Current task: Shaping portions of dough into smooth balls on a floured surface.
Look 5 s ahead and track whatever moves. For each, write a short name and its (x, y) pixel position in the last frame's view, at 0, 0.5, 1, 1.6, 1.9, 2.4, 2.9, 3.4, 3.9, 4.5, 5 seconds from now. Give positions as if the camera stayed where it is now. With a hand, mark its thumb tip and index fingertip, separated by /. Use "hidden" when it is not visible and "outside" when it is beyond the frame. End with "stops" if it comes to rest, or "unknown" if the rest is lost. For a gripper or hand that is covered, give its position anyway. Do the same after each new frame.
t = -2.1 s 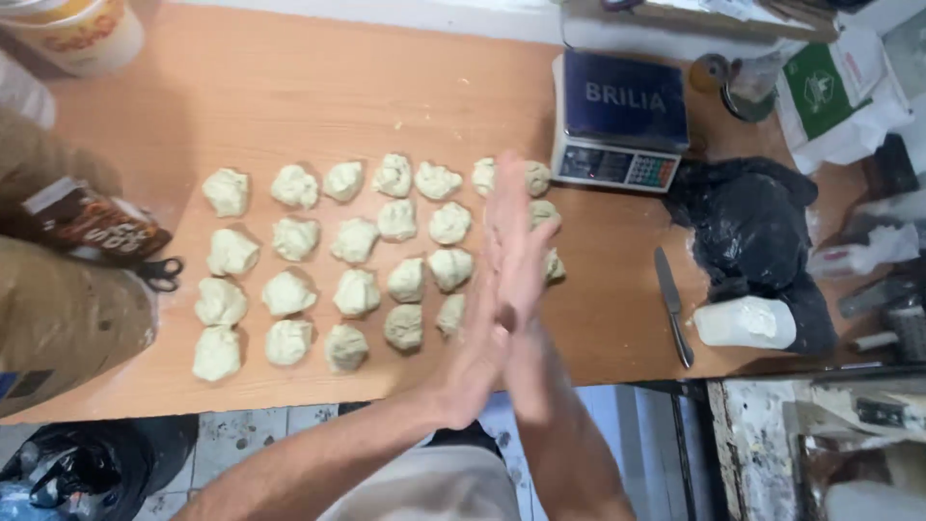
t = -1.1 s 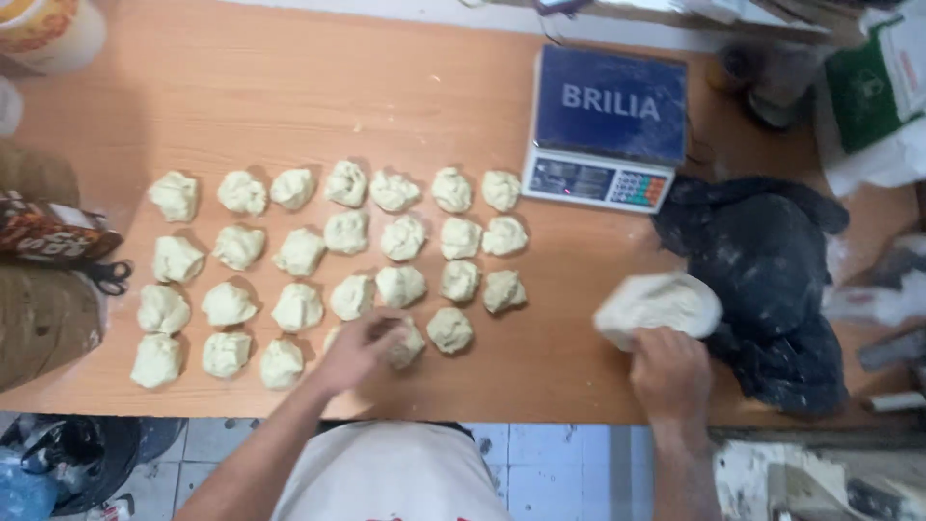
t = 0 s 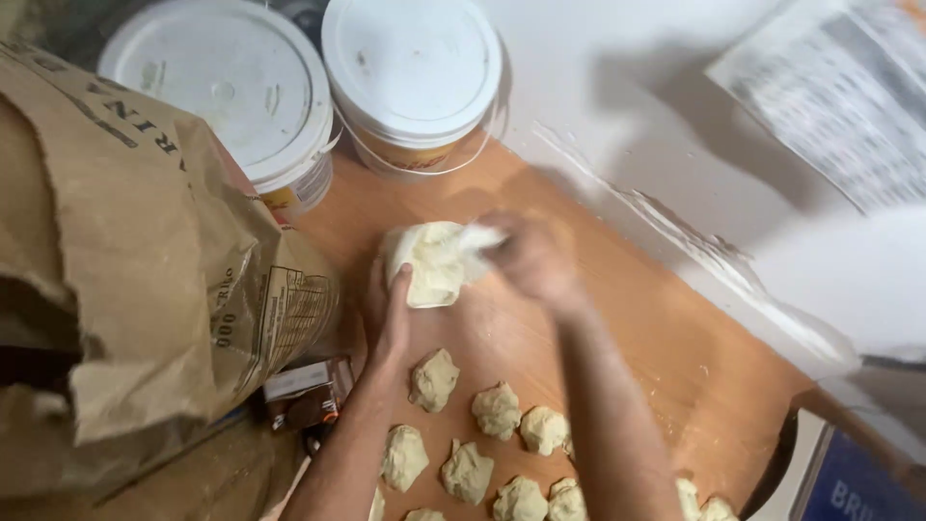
white plastic flour scoop: (427, 263) (416, 258) (419, 278) (424, 293) (432, 294) (589, 306) (484, 329) (431, 356) (439, 338) (456, 282) (425, 318)
left hand: (406, 269)/(390, 249) (386, 290)/(377, 263) (381, 300)/(373, 277) (375, 306)/(370, 282) (385, 304)/(380, 279) (529, 307)/(495, 284) (443, 318)/(419, 291) (388, 345)/(379, 329) (386, 334)/(379, 317) (417, 278)/(395, 259) (378, 341)/(358, 316)
right hand: (492, 250)/(485, 232) (631, 162)/(638, 159) (704, 248)/(709, 243) (700, 239)/(720, 254) (707, 308)/(715, 311) (548, 347)/(539, 321) (817, 335)/(845, 332) (820, 372)/(811, 366) (594, 256)/(602, 254) (463, 306)/(449, 284) (567, 218)/(579, 230)

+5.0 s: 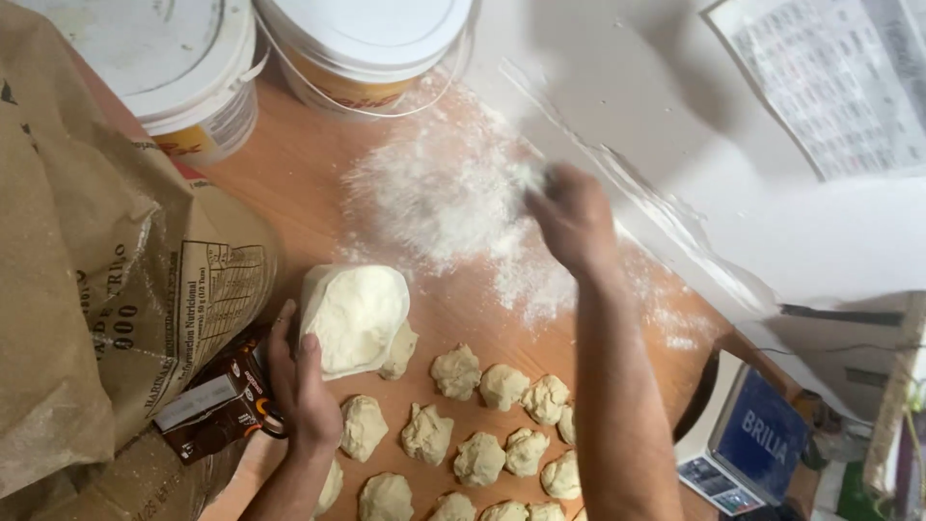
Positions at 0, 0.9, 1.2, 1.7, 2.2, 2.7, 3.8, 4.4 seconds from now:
white plastic flour scoop: (354, 318) (448, 379) (534, 386) (528, 379) (453, 400) (456, 405) (493, 412) (399, 381)
left hand: (306, 335)/(286, 305) (417, 381)/(400, 348) (533, 374)/(505, 340) (523, 380)/(490, 353) (431, 409)/(415, 375) (432, 411)/(418, 378) (493, 400)/(466, 368) (364, 393)/(352, 354)
right hand: (509, 210)/(520, 222) (674, 373)/(677, 366) (567, 408)/(555, 394) (712, 367)/(715, 361) (709, 404)/(718, 397) (705, 312)/(711, 305) (523, 428)/(513, 416) (642, 368)/(648, 361)

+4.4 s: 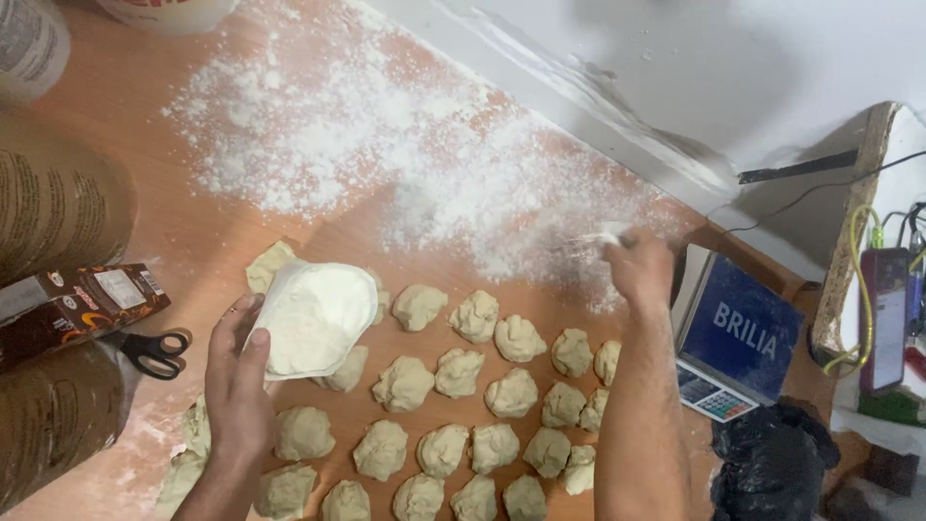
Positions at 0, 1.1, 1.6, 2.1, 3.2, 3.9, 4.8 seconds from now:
white plastic flour scoop: (314, 318) (303, 371) (399, 417) (585, 462) outside stops
left hand: (263, 336)/(250, 300) (242, 388)/(233, 347) (355, 421)/(344, 382) (569, 453)/(539, 396) (542, 355)/(537, 348) (416, 460)/(436, 436) outside/(410, 519)
right hand: (608, 251)/(616, 244) (541, 208)/(550, 198) (540, 322)/(538, 318) outside/(594, 520) (557, 442)/(555, 424) (503, 506)/(499, 483) outside

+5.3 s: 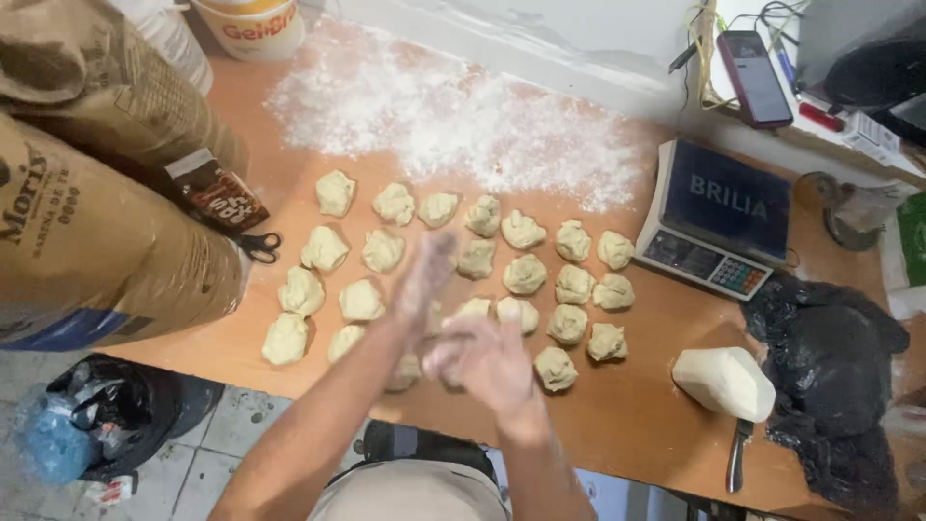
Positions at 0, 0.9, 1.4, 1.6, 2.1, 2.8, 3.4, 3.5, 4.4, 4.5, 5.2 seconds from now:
portion of dough: (334, 192) (334, 192) (385, 199) (431, 269) (414, 293) (512, 291) (523, 311) (524, 313) (459, 342) (468, 326) (502, 313)
left hand: (421, 240)/(442, 234) (453, 271)/(461, 266) (394, 223)/(384, 208) (432, 287)/(439, 257) (402, 264)/(419, 271) (475, 264)/(478, 265) (489, 266)/(497, 275) (499, 264)/(499, 288) (447, 286)/(463, 298) (456, 287)/(470, 296) (477, 263)/(488, 276)
right hand: (517, 311)/(453, 312) (468, 264)/(462, 261) (476, 302)/(471, 301) (463, 266)/(460, 262) (431, 268)/(427, 268) (530, 272)/(513, 271) (542, 290)/(517, 297) (545, 291)/(524, 290) (487, 307)/(482, 314) (494, 304)/(492, 308) (531, 286)/(509, 290)

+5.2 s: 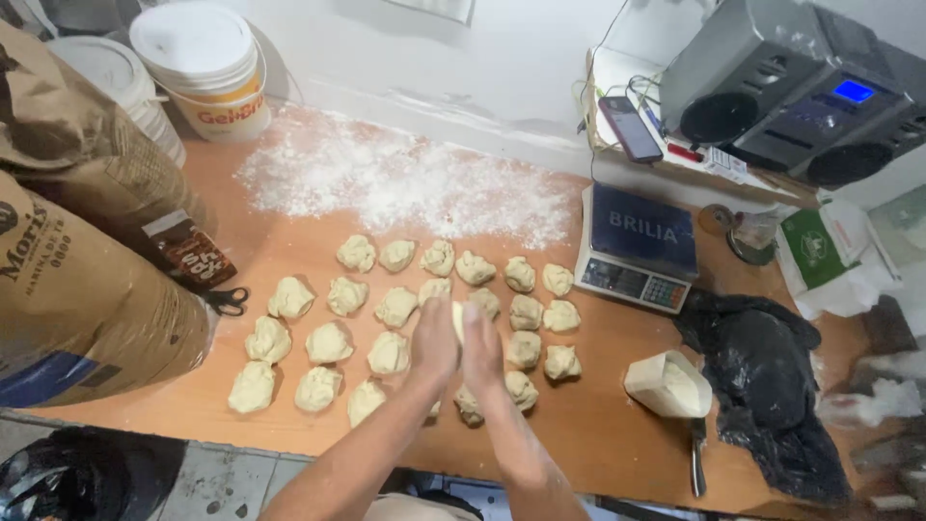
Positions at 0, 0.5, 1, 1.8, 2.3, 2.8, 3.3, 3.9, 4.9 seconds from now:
portion of dough: (457, 323) (460, 322) (446, 303) (419, 321) (429, 299) (452, 308) (490, 291) (485, 298) (500, 327)
left hand: (436, 286)/(448, 299) (441, 271)/(444, 282) (425, 275)/(438, 296) (407, 272)/(436, 269) (412, 250)/(457, 244) (428, 241)/(479, 240) (455, 245)/(506, 245) (455, 248)/(495, 245) (435, 268)/(484, 260)
right hand: (484, 300)/(467, 309) (480, 288)/(468, 287) (464, 282)/(462, 308) (442, 280)/(430, 272) (410, 303)/(430, 268) (433, 308)/(451, 282) (471, 298)/(497, 261) (474, 310)/(491, 276) (467, 335)/(495, 294)

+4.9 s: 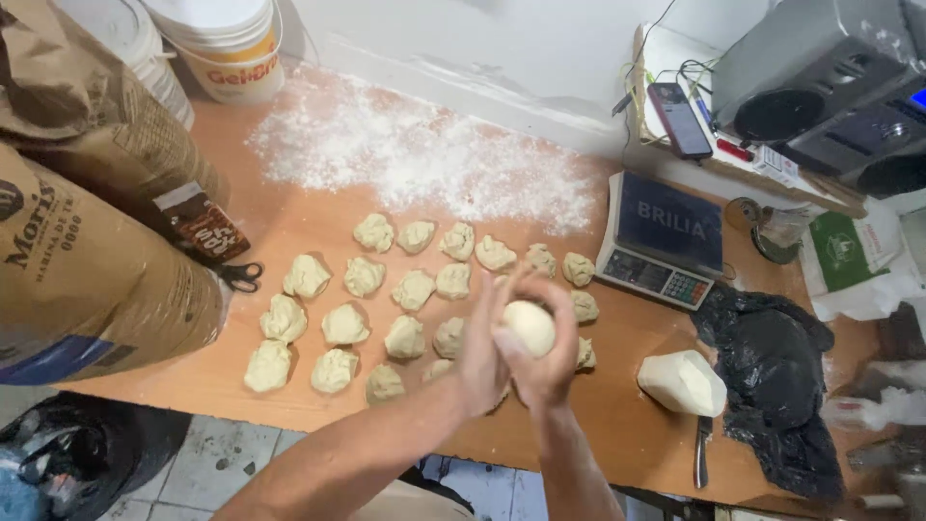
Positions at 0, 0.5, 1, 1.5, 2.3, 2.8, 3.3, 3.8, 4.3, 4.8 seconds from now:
portion of dough: (528, 329) (502, 349) (482, 342) (492, 335) (533, 347) (552, 355) (518, 352) (505, 343) (511, 345) (592, 345)
left hand: (464, 264)/(512, 255) (455, 263)/(511, 251) (445, 264)/(505, 255) (458, 272)/(516, 265) (483, 282)/(544, 275) (495, 283)/(544, 268) (477, 262)/(529, 247) (471, 252)/(527, 253) (471, 266)/(533, 255) (480, 251)/(519, 233)
right hand: (494, 335)/(523, 293) (484, 368)/(508, 317) (452, 359)/(493, 303) (474, 347)/(503, 297) (479, 399)/(513, 331) (518, 365)/(545, 319) (494, 378)/(522, 323) (476, 367)/(514, 305) (476, 363)/(520, 307) (635, 342)/(607, 313)

